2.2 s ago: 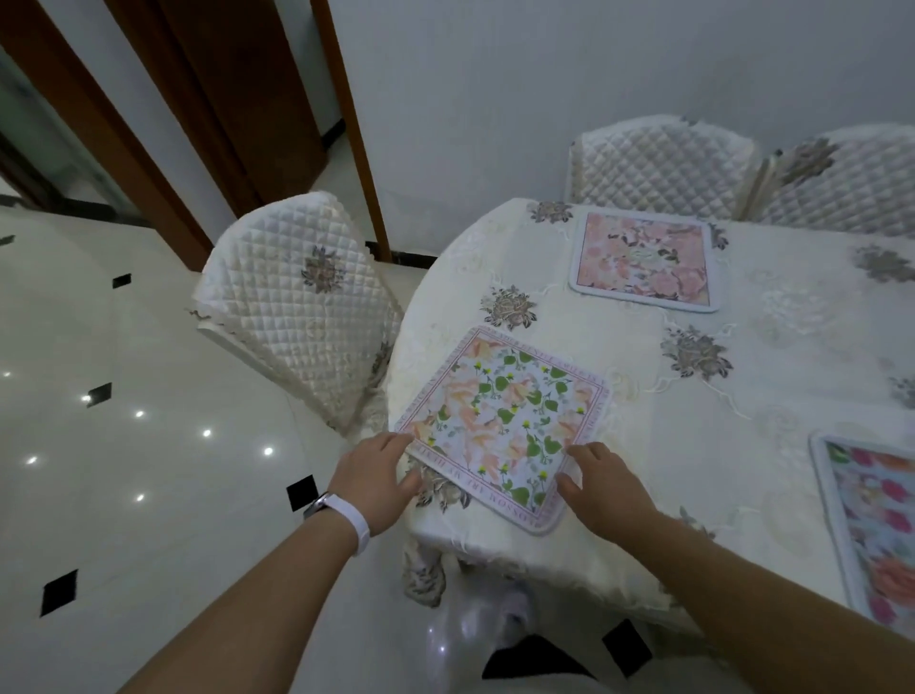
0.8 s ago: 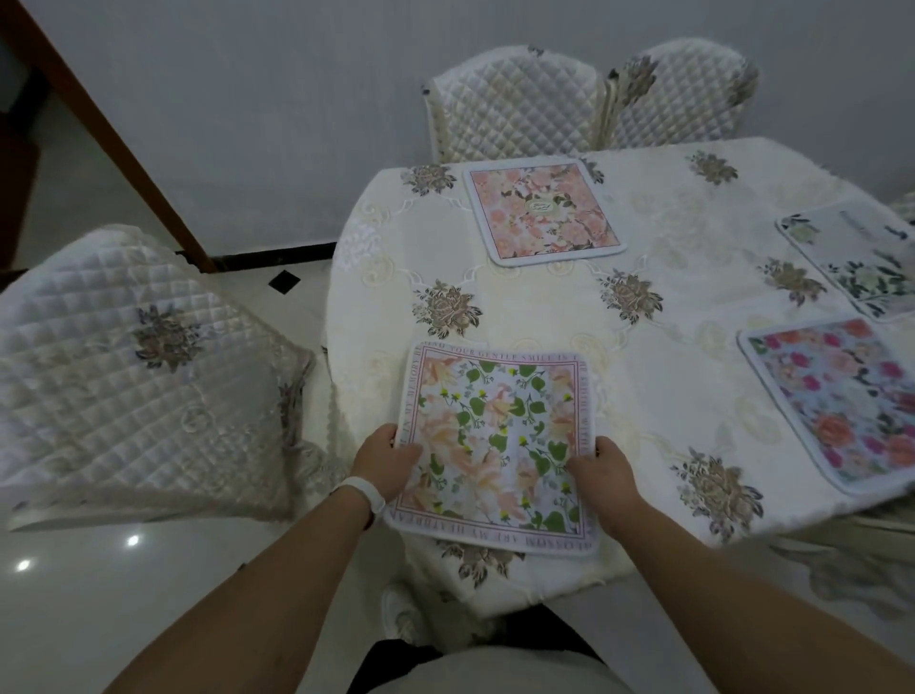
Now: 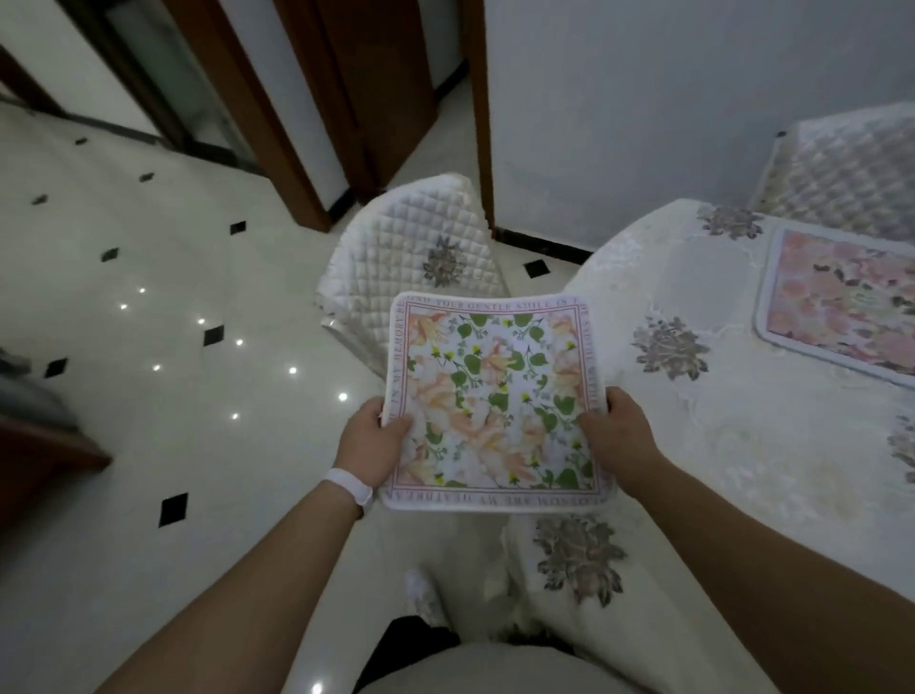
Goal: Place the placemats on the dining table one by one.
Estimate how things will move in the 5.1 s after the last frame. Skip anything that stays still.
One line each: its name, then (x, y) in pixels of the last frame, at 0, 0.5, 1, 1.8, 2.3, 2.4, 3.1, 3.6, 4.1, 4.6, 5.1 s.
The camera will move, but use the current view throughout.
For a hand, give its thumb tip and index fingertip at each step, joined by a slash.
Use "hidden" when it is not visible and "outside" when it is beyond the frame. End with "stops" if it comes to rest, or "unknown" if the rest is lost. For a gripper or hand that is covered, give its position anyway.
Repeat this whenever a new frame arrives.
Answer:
peach lily and green leaf placemat: (493, 401) (290, 399) (140, 398) (181, 241) (264, 175) (276, 164) (357, 91) (463, 77) (554, 64) (674, 24) (781, 16)
left hand: (406, 415)/(411, 408) (204, 442)/(209, 435) (68, 447)/(67, 441) (122, 266)/(127, 262) (217, 185)/(220, 182) (234, 172)/(236, 169) (331, 97)/(336, 92) (439, 71)/(443, 67) (530, 56)/(538, 54) (652, 21)/(660, 21) (767, 12)/(775, 8)
right hand: (585, 415)/(584, 412) (376, 386)/(373, 370) (220, 377)/(217, 366) (240, 232)/(240, 228) (311, 179)/(310, 174) (320, 166)/(320, 162) (374, 99)/(377, 95) (480, 91)/(486, 87) (566, 79)/(573, 76) (681, 32)/(688, 34) (777, 29)/(787, 25)

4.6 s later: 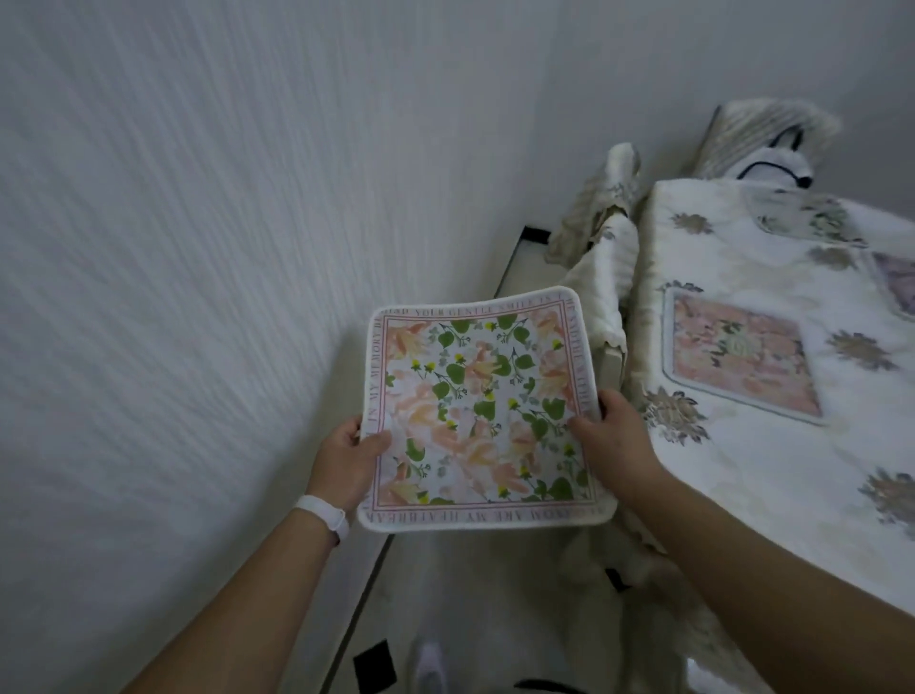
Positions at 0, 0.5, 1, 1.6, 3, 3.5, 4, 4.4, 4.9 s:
peach lily and green leaf placemat: (480, 409) (546, 305) (606, 241) (698, 243) (711, 237) stops
left hand: (388, 437)/(392, 424) (463, 303)/(467, 295) (543, 226)/(546, 224) (647, 211)/(651, 210) (704, 205)/(704, 210) (699, 206)/(711, 202) (700, 206)/(707, 208) (716, 228)/(732, 237) (749, 234)/(769, 237)
right hand: (567, 408)/(571, 400) (623, 313)/(627, 304) (667, 251)/(669, 244) (751, 263)/(760, 259) (720, 249)/(725, 252) (718, 252)/(730, 261) (711, 255)/(723, 267) (706, 233)/(731, 241) (737, 233)/(765, 240)

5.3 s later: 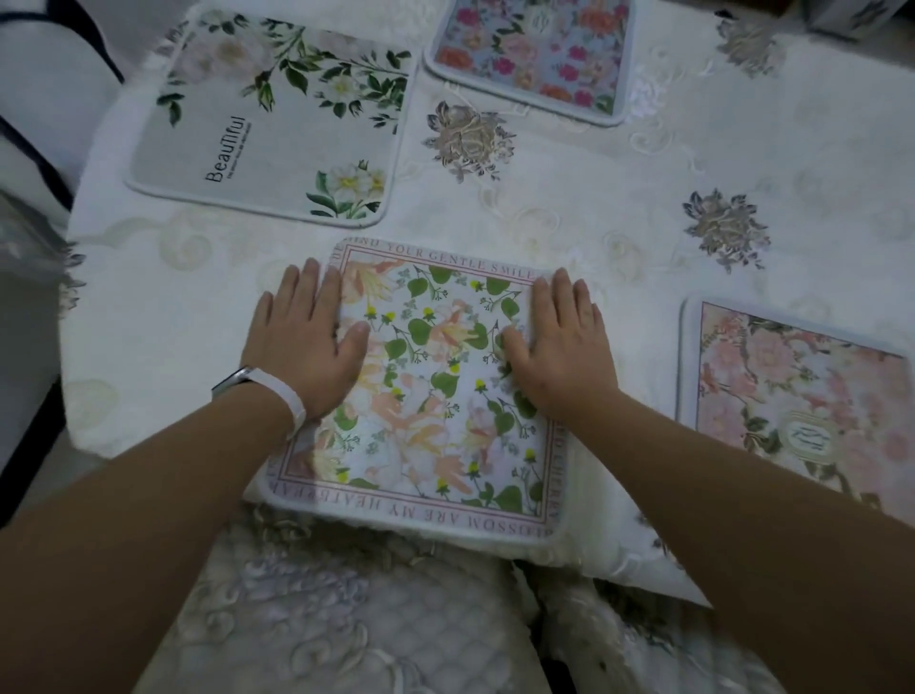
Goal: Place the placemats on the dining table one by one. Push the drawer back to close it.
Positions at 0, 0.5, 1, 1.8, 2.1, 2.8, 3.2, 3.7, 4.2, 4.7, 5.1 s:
left hand: (361, 324)/(331, 269) (426, 472)/(425, 413) (315, 418)/(271, 356) (664, 499)/(606, 386) (904, 591)/(808, 445) outside outside outside outside outside outside
right hand: (512, 327)/(545, 278) (436, 470)/(446, 406) (562, 401)/(585, 345) (835, 500)/(830, 422) outside outside outside outside outside outside outside

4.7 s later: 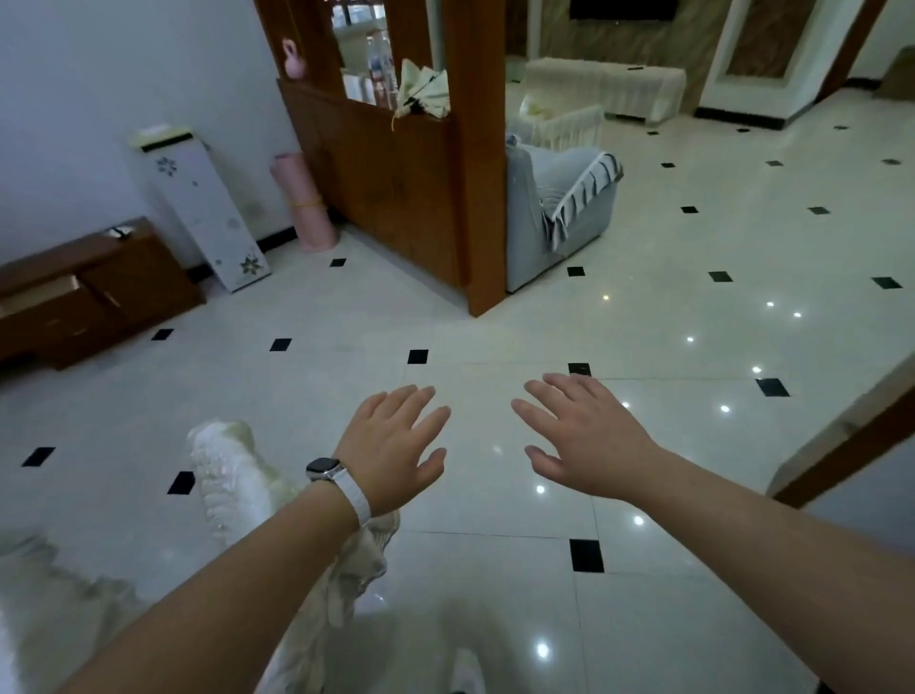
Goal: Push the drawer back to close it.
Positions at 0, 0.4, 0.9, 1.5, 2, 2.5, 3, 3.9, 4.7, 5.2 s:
left hand: (436, 454)/(433, 421) (409, 338)/(406, 325) (351, 274)/(346, 260) (324, 210)/(314, 210) (260, 223)/(251, 223) (151, 223)/(143, 224) (72, 231)/(62, 236) outside outside outside
right hand: (535, 451)/(526, 408) (487, 334)/(485, 312) (409, 248)/(403, 231) (384, 203)/(375, 196) (305, 200)/(297, 198) (201, 195)/(194, 191) (131, 205)/(121, 199) outside outside outside

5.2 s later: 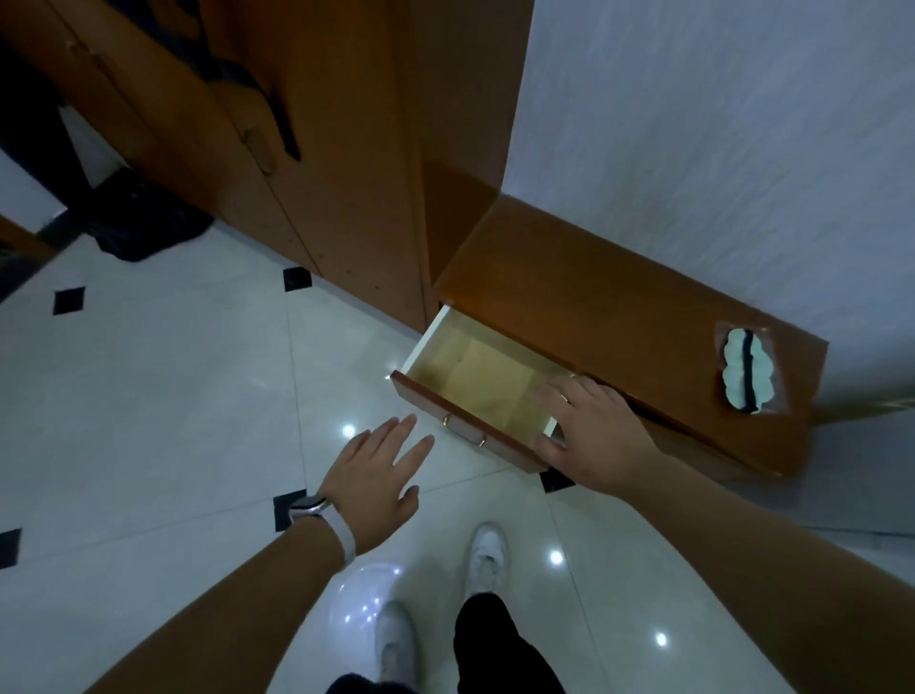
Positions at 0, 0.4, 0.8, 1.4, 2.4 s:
wooden drawer: (479, 386) (479, 386) (479, 386) (484, 381) (509, 364)
left hand: (410, 503)/(420, 445) (438, 479)/(449, 440) (458, 449)/(469, 415) (482, 424)/(485, 404) (506, 377)/(509, 351)
right hand: (539, 438)/(542, 406) (522, 385)/(523, 356) (521, 350)/(518, 317) stops

